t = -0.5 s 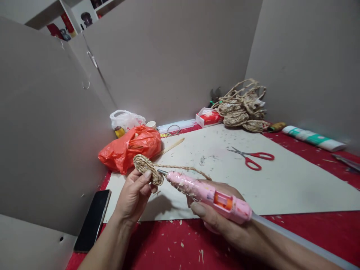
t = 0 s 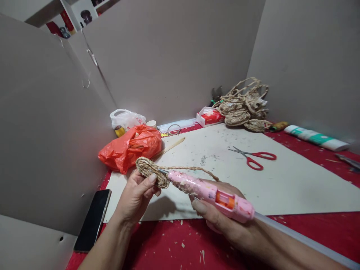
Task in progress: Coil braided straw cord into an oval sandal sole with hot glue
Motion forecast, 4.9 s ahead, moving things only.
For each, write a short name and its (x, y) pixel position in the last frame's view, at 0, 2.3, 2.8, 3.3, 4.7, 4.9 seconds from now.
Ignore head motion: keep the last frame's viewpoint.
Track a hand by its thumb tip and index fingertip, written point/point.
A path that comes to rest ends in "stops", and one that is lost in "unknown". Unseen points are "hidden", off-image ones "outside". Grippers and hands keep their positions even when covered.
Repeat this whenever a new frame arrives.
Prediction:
coiled straw sole with braided tail: (152, 172) (145, 167) stops
left hand: (156, 175)/(155, 173) (147, 169)/(142, 174) (144, 169)/(141, 171) stops

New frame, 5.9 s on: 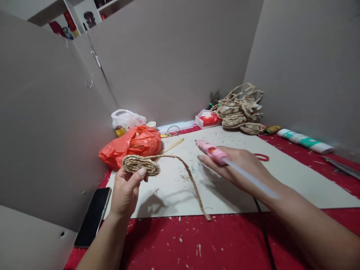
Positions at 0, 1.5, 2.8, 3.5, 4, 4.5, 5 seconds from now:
coiled straw sole with braided tail: (141, 165) (145, 176) (150, 174) (153, 176) (156, 177) (161, 179) (149, 181)
pink hot glue gun: (213, 153) (204, 179) stops
left hand: (145, 169)/(142, 167) (149, 179)/(148, 177) (154, 176)/(153, 170) (157, 178)/(157, 172) (160, 178)/(160, 173) (159, 190)/(159, 167) (154, 192)/(153, 171)
right hand: (201, 158)/(207, 161) (178, 194)/(160, 184) (162, 192)/(165, 181) (164, 193)/(160, 177) (165, 192)/(161, 179) (169, 192)/(170, 175) (188, 198)/(181, 164)

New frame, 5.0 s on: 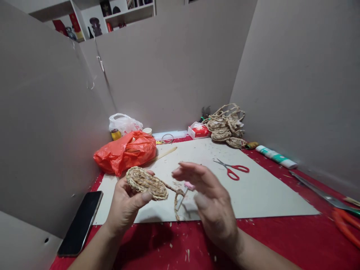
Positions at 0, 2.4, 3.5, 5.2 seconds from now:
coiled straw sole with braided tail: (147, 184) (136, 167) (141, 184) hidden
left hand: (152, 195)/(150, 175) (138, 170)/(139, 167) (158, 187)/(155, 182) unknown
right hand: (183, 200)/(177, 169) (195, 193)/(152, 183) (183, 173)/(183, 162) (171, 183)/(170, 186)

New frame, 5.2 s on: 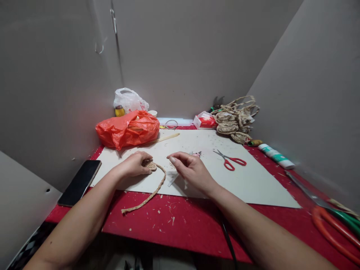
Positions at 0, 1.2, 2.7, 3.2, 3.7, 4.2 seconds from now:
coiled straw sole with braided tail: hidden (161, 163) (166, 169) (165, 171) (169, 164) (162, 166)
right hand: (170, 159)/(167, 162) (173, 158)/(175, 177) (173, 163)/(177, 178) unknown

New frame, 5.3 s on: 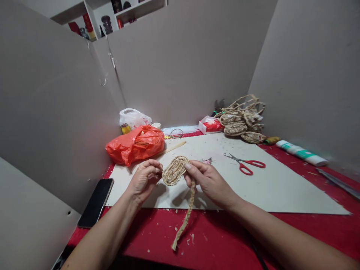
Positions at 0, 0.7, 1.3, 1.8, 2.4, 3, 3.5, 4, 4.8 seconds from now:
coiled straw sole with braided tail: (175, 171) (177, 167) (172, 171) (171, 182) (170, 183) (169, 184) (175, 184) (174, 180) (165, 181)
left hand: (160, 173)/(158, 167) (161, 165)/(158, 159) (171, 177)/(166, 173) (172, 172)/(176, 170) (174, 173)/(173, 173) (173, 171)/(171, 172) (176, 178)/(172, 173) (175, 178)/(172, 172) (171, 170)/(170, 171)
right hand: (184, 163)/(187, 179) (186, 160)/(189, 178) (181, 165)/(183, 178) (176, 175)/(182, 188) (176, 182)/(180, 189) (173, 188)/(175, 196) (173, 189)/(172, 198) (170, 191)/(175, 204) (186, 165)/(194, 177)

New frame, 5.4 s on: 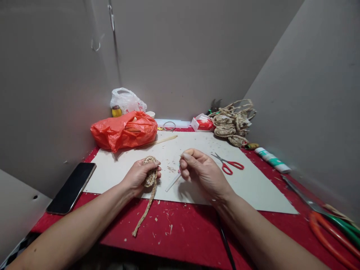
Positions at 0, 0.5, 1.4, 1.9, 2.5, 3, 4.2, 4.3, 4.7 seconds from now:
coiled straw sole with braided tail: (150, 171) (154, 173) (151, 173) (151, 173) (151, 173) (151, 173) (158, 176) (159, 178) (160, 180)
left hand: (162, 164)/(159, 165) (164, 167)/(162, 165) (178, 189)/(177, 195) (182, 194)/(184, 207) (129, 159)/(125, 171) (143, 164)/(137, 167) (159, 174)/(155, 167) (158, 173)/(155, 166) (161, 174)/(158, 170)
right hand: (184, 154)/(186, 162) (186, 150)/(183, 165) (167, 177)/(153, 164) (170, 180)/(153, 161) (173, 166)/(168, 171) (171, 168)/(177, 174) (160, 178)/(164, 172) (159, 177)/(164, 174) (155, 186)/(158, 193)

